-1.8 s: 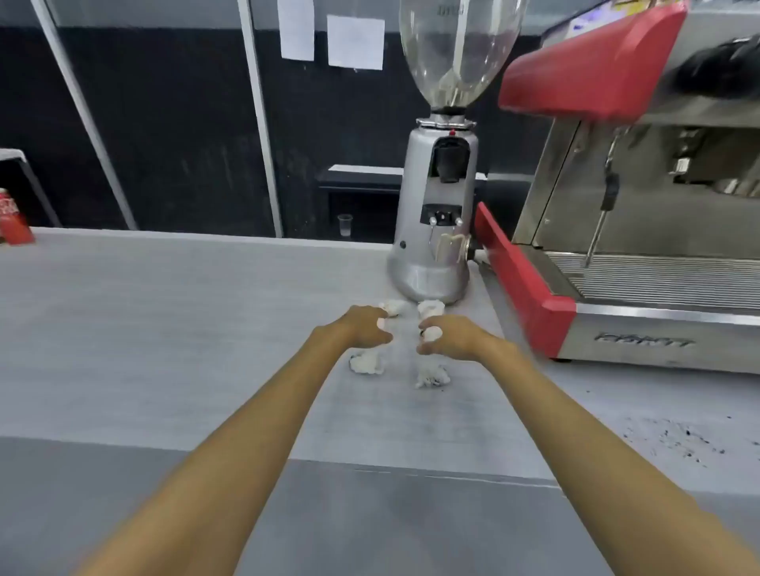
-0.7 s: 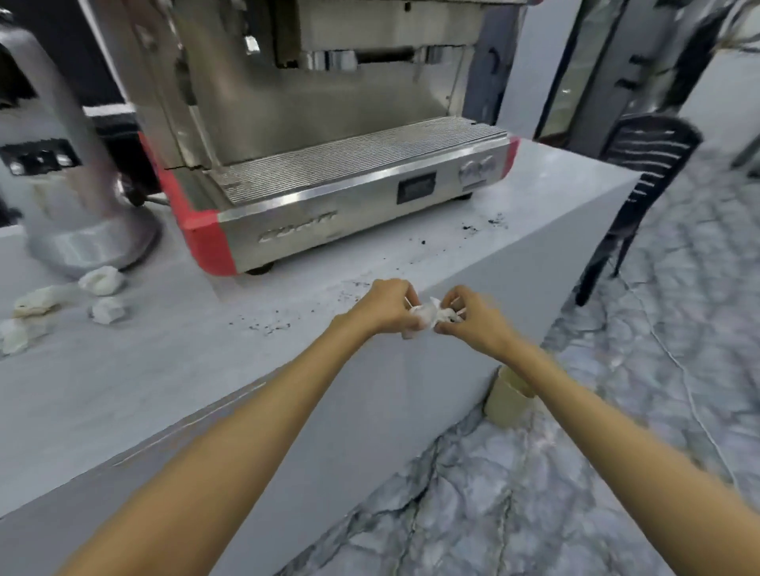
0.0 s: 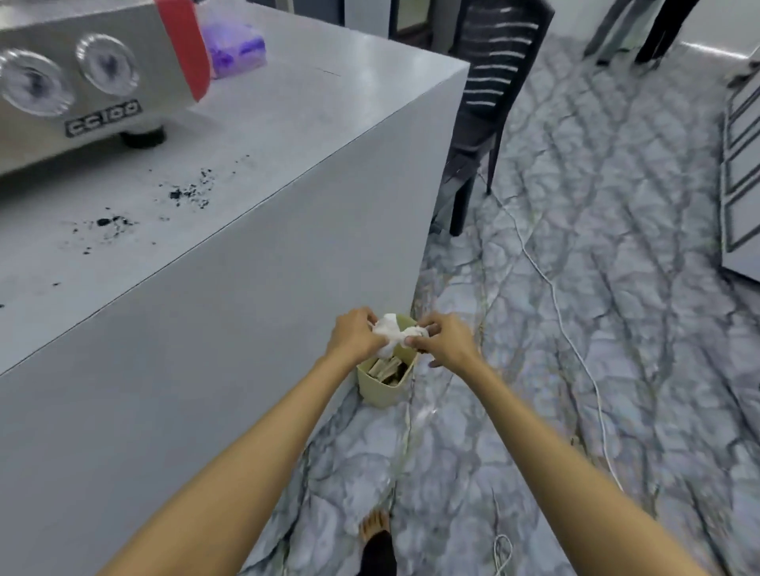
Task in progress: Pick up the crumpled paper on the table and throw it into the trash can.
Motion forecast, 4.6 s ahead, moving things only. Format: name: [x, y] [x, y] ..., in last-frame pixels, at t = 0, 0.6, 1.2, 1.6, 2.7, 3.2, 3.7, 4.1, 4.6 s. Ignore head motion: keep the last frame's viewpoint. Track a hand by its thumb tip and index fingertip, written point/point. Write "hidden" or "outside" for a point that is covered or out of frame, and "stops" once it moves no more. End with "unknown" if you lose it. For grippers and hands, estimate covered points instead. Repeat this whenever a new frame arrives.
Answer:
crumpled white paper: hidden hidden hidden hidden hidden hidden hidden outside [415, 334]
crumpled white paper: hidden hidden hidden hidden hidden hidden hidden [135, 529] [443, 339]
left hand: [387, 338]/[379, 325] [390, 313]/[385, 304] [351, 200]/[341, 190] outside unknown
right hand: [403, 342]/[413, 331] [410, 306]/[411, 300] [341, 184]/[336, 180] outside unknown

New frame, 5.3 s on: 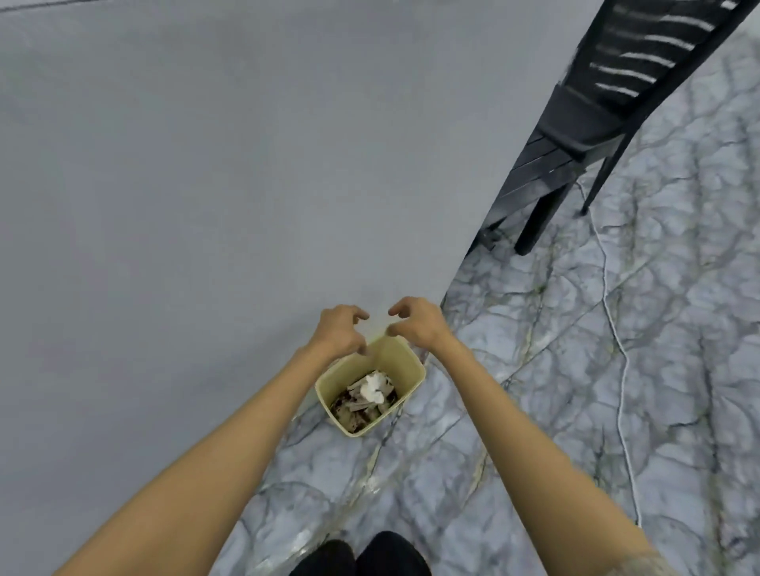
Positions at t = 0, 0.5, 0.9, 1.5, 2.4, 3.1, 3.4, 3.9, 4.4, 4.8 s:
crumpled white paper: hidden hidden hidden hidden hidden hidden hidden hidden [332, 373] [370, 381]
left hand: [371, 354]/[366, 316] [268, 125]/[266, 88] unknown
right hand: [386, 329]/[390, 311] [292, 100]/[294, 96] unknown

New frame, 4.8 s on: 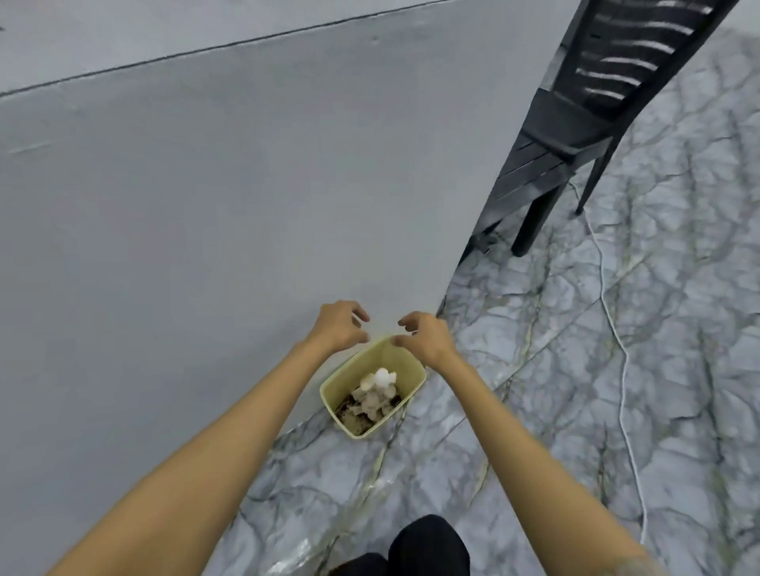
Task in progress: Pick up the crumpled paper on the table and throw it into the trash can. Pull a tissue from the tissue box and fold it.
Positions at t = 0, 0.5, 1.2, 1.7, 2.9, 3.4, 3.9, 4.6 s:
left hand: [370, 340]/[366, 322] outside outside outside outside unknown
right hand: [390, 337]/[401, 321] outside outside outside outside unknown

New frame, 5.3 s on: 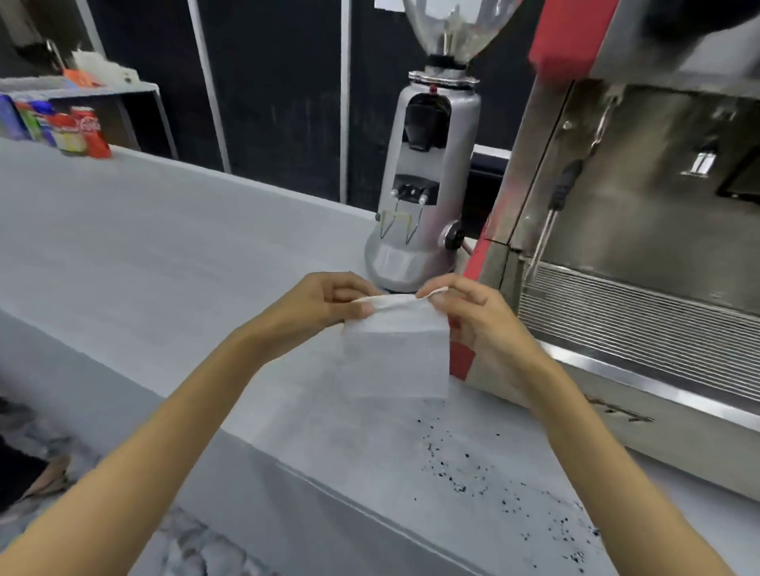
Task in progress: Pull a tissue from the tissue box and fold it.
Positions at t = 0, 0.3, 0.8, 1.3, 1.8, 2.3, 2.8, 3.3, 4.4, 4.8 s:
white tissue sheet: [397, 346] [362, 293] [353, 268] [362, 269] [342, 263] [337, 287] [329, 259] [337, 250] [354, 235] [351, 239]
left hand: [378, 308]/[386, 303] [351, 249]/[352, 251] [346, 230]/[353, 231] [353, 234]/[370, 217] [341, 226]/[346, 230] [339, 247]/[337, 242] [323, 220]/[329, 224] [334, 211]/[336, 212] [337, 214]/[347, 212] [332, 222]/[347, 215]
right hand: [424, 300]/[416, 300] [411, 260]/[387, 258] [388, 242]/[389, 241] [389, 245]/[391, 231] [379, 239]/[378, 235] [370, 268]/[372, 257] [371, 232]/[364, 236] [367, 230]/[370, 228] [382, 226]/[378, 217] [382, 226]/[371, 218]

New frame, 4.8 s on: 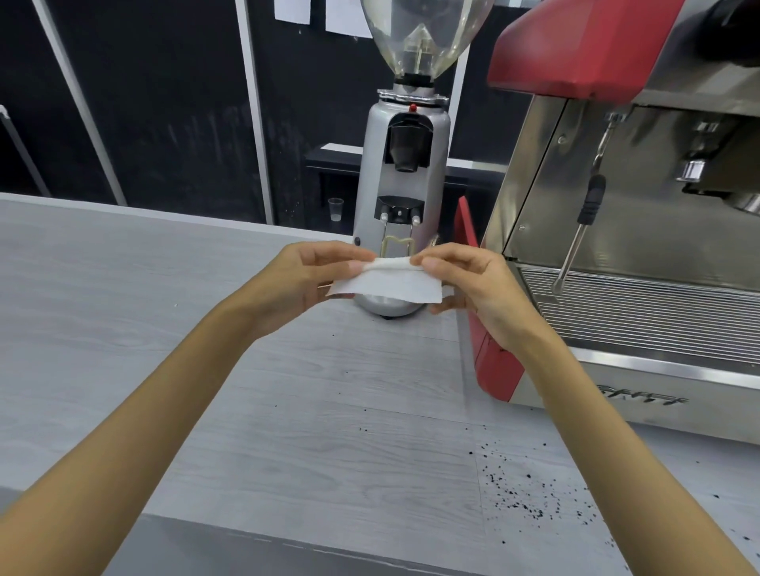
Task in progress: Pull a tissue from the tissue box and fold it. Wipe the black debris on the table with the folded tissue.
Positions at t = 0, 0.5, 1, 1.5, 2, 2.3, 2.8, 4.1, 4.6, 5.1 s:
white tissue sheet: [389, 280] [383, 291] [364, 304] [346, 315] [351, 345] [334, 349] [309, 294] [236, 321] [262, 341] [365, 392]
left hand: [363, 264]/[380, 254] [355, 283]/[360, 278] [337, 300]/[343, 286] [326, 304]/[329, 303] [330, 342]/[337, 340] [314, 337]/[323, 335] [288, 288]/[299, 286] [201, 317]/[215, 316] [230, 347]/[245, 340] [334, 404]/[350, 400]
right hand: [421, 261]/[409, 255] [410, 286]/[410, 283] [391, 306]/[393, 293] [370, 321]/[364, 314] [382, 341]/[369, 341] [366, 337]/[353, 339] [335, 279]/[326, 282] [267, 306]/[253, 307] [288, 323]/[276, 330] [389, 373]/[376, 376]

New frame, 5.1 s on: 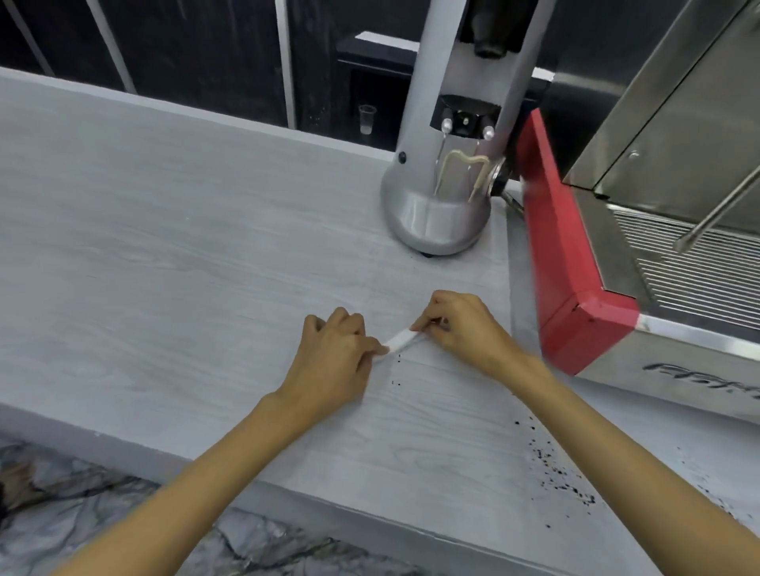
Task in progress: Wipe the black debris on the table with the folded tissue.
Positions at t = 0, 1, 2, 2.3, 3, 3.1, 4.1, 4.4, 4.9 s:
white tissue sheet: [400, 341] [363, 331] [441, 392] [518, 439] [563, 388] [563, 393] [622, 437] [602, 430] [531, 405]
left hand: [364, 351]/[383, 349] [324, 320]/[343, 318] [420, 402]/[425, 382] [480, 491]/[499, 477] [529, 363]/[551, 365] [528, 371]/[549, 374] [574, 423]/[586, 416] [556, 416]/[570, 406] [494, 402]/[504, 396]
right hand: [429, 322]/[413, 324] [399, 328]/[382, 325] [466, 364]/[451, 369] [548, 409]/[526, 412] [598, 427]/[587, 409] [597, 436]/[587, 420] [678, 453]/[667, 444] [643, 446]/[639, 422] [580, 399]/[555, 391]

